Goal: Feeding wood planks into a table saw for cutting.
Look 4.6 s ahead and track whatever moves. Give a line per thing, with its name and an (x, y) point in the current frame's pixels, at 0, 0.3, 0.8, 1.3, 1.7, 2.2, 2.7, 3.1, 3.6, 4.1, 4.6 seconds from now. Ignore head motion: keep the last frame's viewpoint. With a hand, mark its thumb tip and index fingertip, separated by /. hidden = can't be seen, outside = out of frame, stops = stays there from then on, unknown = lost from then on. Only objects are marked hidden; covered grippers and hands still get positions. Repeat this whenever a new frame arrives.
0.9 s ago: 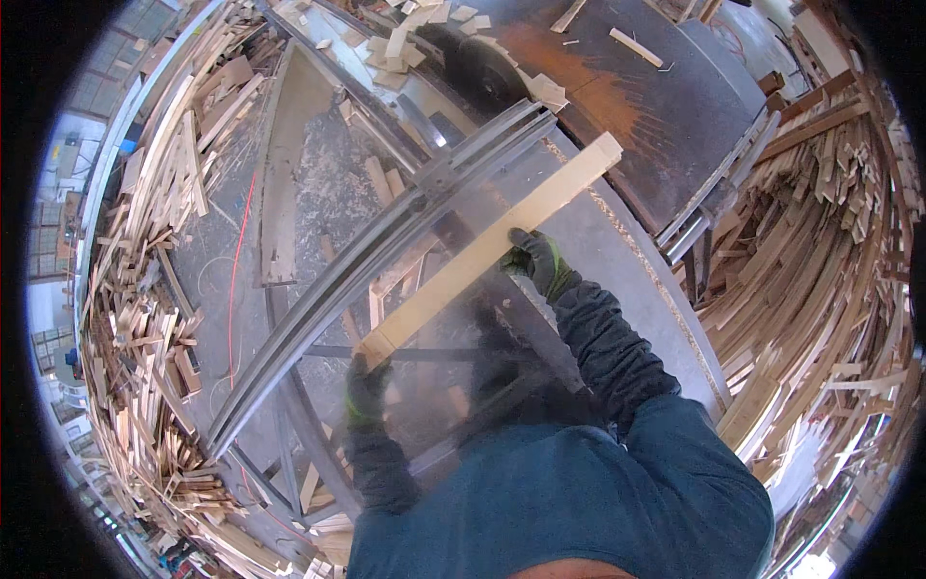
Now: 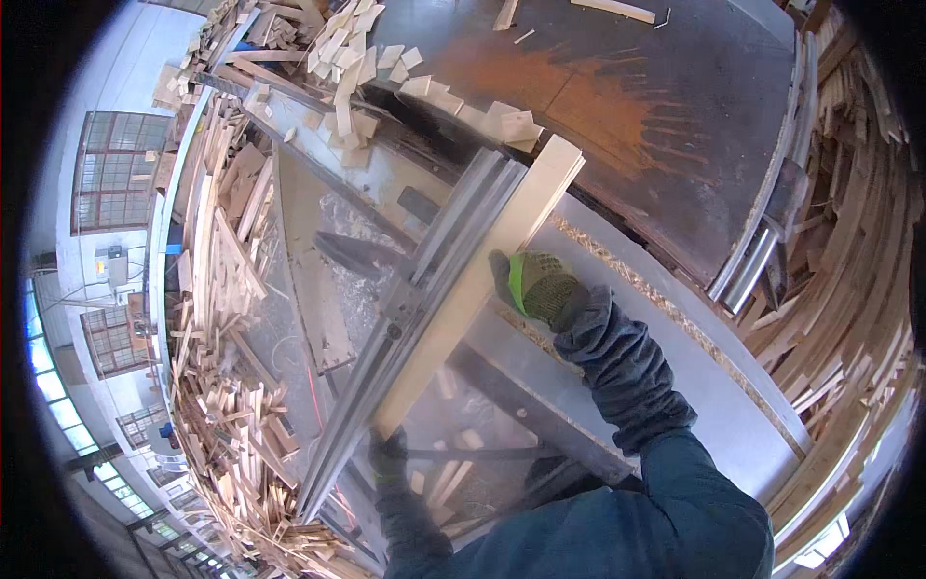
stack of long pale wood planks: (470, 289) (477, 277) (477, 298) (487, 297) (489, 294) (474, 289) (476, 284) (467, 284) (470, 280) (460, 276) (462, 279)
sliding saw carriage with aluminium fence: (411, 307) (411, 307) (411, 307) (418, 322) (420, 322) (404, 317) (408, 311) (396, 312) (401, 309) (388, 304) (392, 304)
right hand: (498, 264)/(520, 280) (517, 259)/(527, 253) (539, 284)/(541, 264) (526, 272)/(536, 291) (527, 268)/(534, 288) (518, 257)/(527, 281) (517, 258)/(525, 279) (514, 258)/(526, 281) (511, 258)/(520, 275) (504, 257)/(516, 274) (504, 253)/(514, 275)

